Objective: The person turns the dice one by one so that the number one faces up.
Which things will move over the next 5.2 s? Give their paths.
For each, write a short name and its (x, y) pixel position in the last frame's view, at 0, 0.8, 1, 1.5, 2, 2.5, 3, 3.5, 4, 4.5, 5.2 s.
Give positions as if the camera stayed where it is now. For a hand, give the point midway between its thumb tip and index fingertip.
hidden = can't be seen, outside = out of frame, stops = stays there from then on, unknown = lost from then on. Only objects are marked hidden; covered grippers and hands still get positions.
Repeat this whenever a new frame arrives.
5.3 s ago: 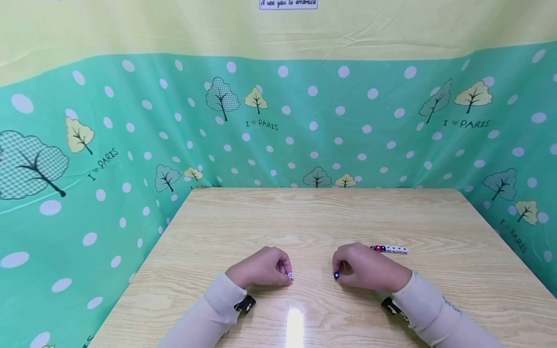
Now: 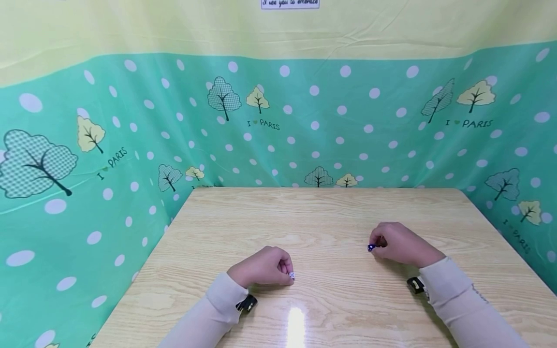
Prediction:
right hand: (370, 252) (373, 250) (390, 244) (410, 254) stops

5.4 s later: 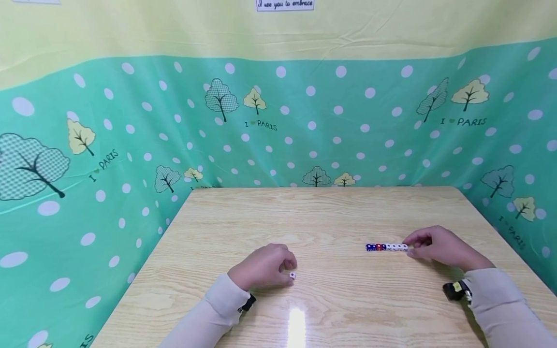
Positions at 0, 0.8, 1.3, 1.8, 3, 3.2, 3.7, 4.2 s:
white die: (292, 276) (296, 269) (321, 251) (341, 247) (358, 245) stops
left hand: (291, 279) (295, 272) (319, 256) (339, 252) (355, 248) stops

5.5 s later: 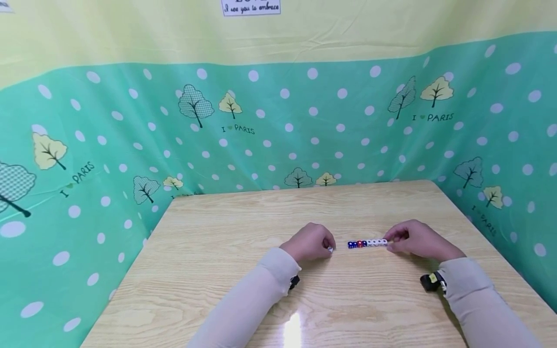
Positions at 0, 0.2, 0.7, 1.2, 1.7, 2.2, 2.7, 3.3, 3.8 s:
white die: (331, 249) (332, 249) (333, 249) (329, 251) (327, 252) (333, 247) (341, 241) (346, 244) (347, 244)
left hand: (330, 254) (332, 254) (331, 252) (324, 255) (327, 255) (331, 251) (339, 245) (344, 247) (344, 247)

